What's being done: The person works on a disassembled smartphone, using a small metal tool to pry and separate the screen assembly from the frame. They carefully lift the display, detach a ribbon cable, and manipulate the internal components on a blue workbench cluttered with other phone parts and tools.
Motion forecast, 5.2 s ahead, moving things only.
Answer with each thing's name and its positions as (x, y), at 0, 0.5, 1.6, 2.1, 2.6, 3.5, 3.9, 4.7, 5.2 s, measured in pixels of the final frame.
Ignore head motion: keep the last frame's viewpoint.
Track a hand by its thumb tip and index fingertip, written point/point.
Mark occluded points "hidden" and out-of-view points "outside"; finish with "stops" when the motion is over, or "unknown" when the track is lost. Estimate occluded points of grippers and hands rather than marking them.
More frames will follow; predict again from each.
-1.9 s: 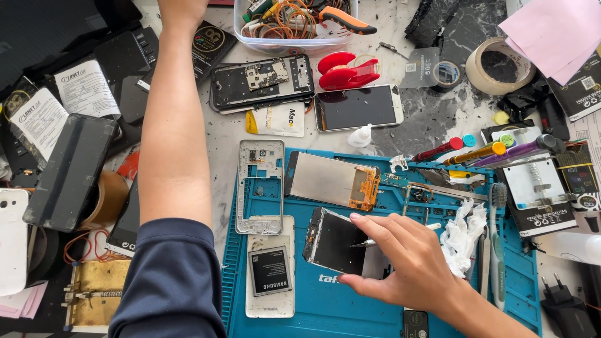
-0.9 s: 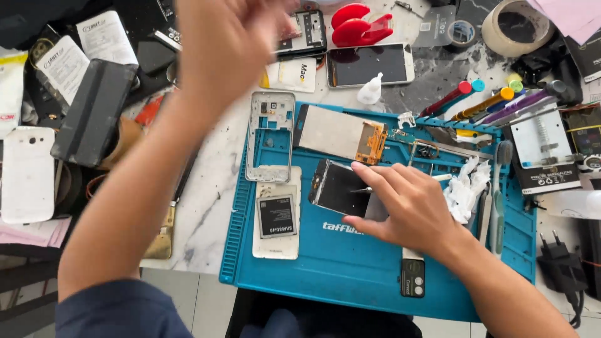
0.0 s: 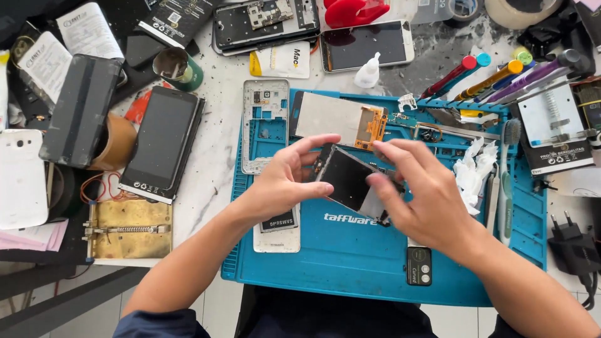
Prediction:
black and silver phone screen frame: (356, 183) (355, 193) (347, 195) stops
thin metal blade tool with pale handle: (394, 177) (353, 167) (344, 175) (343, 174) (341, 175) stops
left hand: (335, 188)/(343, 139) (348, 203)/(353, 165) (353, 200)/(359, 179) (351, 200)/(357, 176) stops
right hand: (369, 183)/(374, 143) (358, 170)/(351, 167) (350, 174)/(346, 175) (351, 175)/(345, 175) (350, 176)/(344, 176) (351, 180)/(344, 180) stops

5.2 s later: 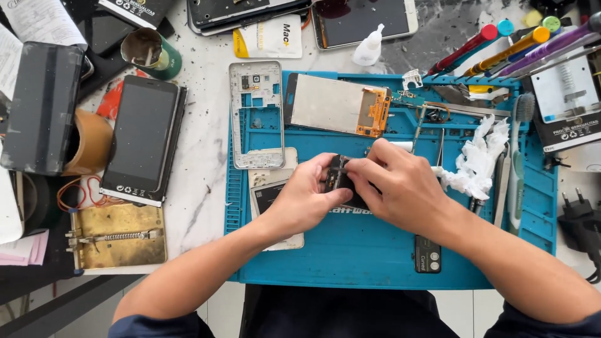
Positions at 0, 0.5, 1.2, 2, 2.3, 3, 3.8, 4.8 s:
thin metal blade tool with pale handle: (344, 170) (345, 167) (347, 170) (346, 167) (346, 170) (348, 173) (344, 172) (386, 147)
left hand: (354, 194)/(358, 164) (355, 193)/(358, 165) (356, 194)/(359, 162) (356, 193)/(360, 163) (355, 195)/(359, 167) (355, 198)/(357, 174) (353, 197)/(356, 172) (346, 172)/(356, 156)
right hand: (358, 171)/(352, 172) (358, 171)/(349, 169) (358, 171)/(352, 172) (358, 169)/(354, 173) (358, 170)/(357, 176) (357, 174)/(362, 185) (355, 174)/(359, 183) (387, 147)/(379, 136)

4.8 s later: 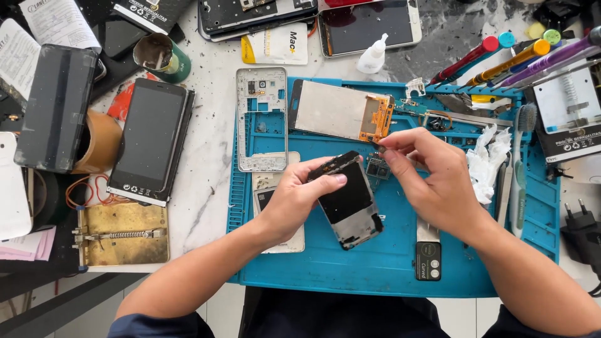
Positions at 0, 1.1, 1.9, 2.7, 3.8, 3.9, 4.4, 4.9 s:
black and silver phone screen frame: (347, 200) (336, 220) (345, 188) (358, 185) stops
thin metal blade tool with pale handle: (387, 153) (395, 169) (384, 157) (392, 176) (397, 182) stops
left hand: (347, 176)/(357, 160) (367, 207)/(364, 191) (342, 168)/(347, 151) (354, 201)/(357, 152) stops
right hand: (388, 152)/(380, 142) (374, 171)/(366, 165) (382, 160)/(368, 146) (361, 173)/(364, 172) (360, 179)/(368, 185) stops

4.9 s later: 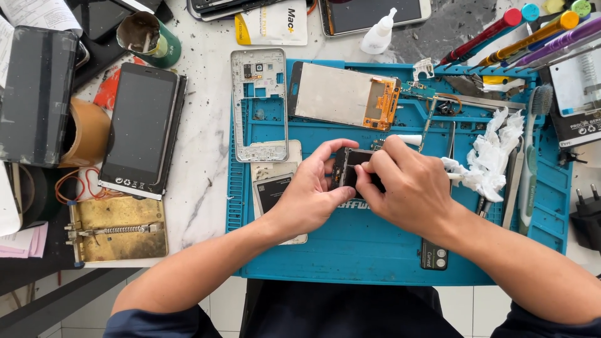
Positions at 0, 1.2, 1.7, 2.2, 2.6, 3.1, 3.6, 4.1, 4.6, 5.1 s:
right hand: (366, 167)/(374, 175) (366, 171)/(376, 177) (366, 173)/(376, 179) (366, 176)/(375, 182) (364, 176)/(373, 181) (364, 179)/(372, 183) stops

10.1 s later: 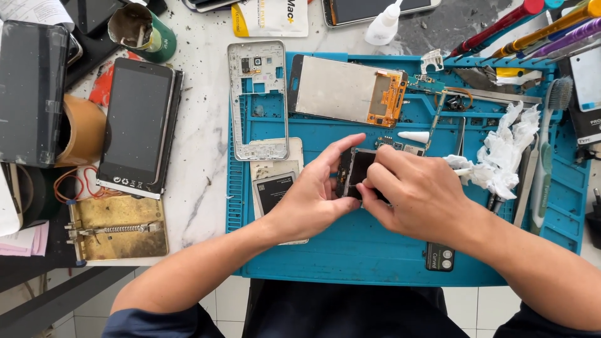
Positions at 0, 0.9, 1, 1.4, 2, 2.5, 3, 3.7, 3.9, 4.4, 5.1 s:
left hand: (358, 201)/(365, 134) (357, 198)/(362, 133) (357, 198)/(362, 133) (356, 198)/(361, 132) (351, 199)/(363, 133) (347, 185)/(362, 132) (342, 170)/(357, 135) stops

